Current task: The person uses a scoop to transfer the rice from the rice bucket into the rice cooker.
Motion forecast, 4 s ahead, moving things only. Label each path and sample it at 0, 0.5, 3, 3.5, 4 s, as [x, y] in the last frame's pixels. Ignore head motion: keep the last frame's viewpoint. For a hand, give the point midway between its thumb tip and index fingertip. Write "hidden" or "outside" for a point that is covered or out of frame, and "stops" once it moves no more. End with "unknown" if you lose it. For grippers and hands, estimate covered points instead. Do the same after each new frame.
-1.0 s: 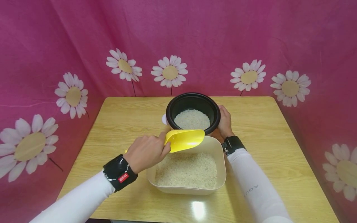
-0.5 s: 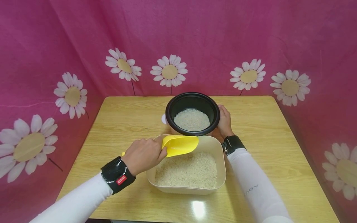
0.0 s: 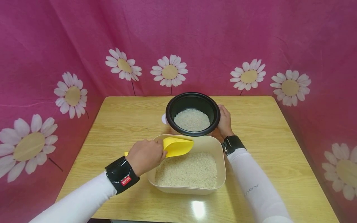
yellow plastic scoop: [173, 147] [177, 150] [187, 156] stops
left hand: [165, 150] [169, 153] [178, 163] [181, 163] [182, 163]

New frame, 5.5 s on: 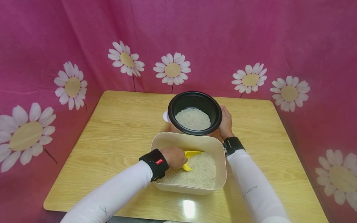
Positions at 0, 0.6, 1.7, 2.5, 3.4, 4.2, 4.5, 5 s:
yellow plastic scoop: [190, 158] [189, 158] [189, 158] [190, 158] [194, 160] [196, 159] [196, 158] [196, 154]

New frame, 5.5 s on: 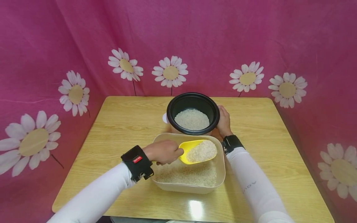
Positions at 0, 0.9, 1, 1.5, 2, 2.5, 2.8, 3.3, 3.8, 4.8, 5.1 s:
yellow plastic scoop: [192, 152] [188, 137] [188, 135] [185, 120] [186, 110] [184, 106] [183, 105] [183, 105] [182, 104] [180, 101] [178, 100]
left hand: [179, 155] [178, 141] [178, 139] [175, 128] [177, 120] [176, 116] [175, 115] [175, 113] [175, 112] [173, 109] [172, 108]

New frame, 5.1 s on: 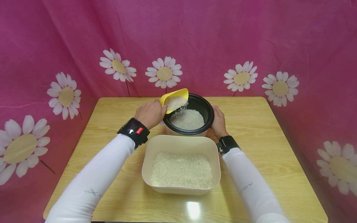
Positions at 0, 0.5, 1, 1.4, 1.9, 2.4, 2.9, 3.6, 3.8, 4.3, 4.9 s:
yellow plastic scoop: [172, 101] [171, 99] [170, 97] [170, 98] [170, 100] [172, 105] [175, 116] [181, 142] [180, 147] [180, 150] [178, 153]
left hand: [165, 109] [165, 105] [164, 105] [163, 105] [162, 106] [161, 113] [163, 124] [168, 143] [169, 145] [171, 149] [171, 152]

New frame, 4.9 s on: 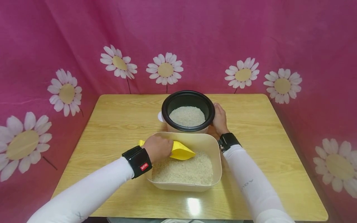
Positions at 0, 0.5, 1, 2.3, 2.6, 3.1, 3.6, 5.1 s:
yellow plastic scoop: [178, 151] [176, 150] [174, 150] [167, 159] [168, 160] [170, 162] [173, 165] [182, 165]
left hand: [172, 149] [168, 148] [167, 149] [165, 153] [165, 153] [167, 157] [168, 160] [178, 159]

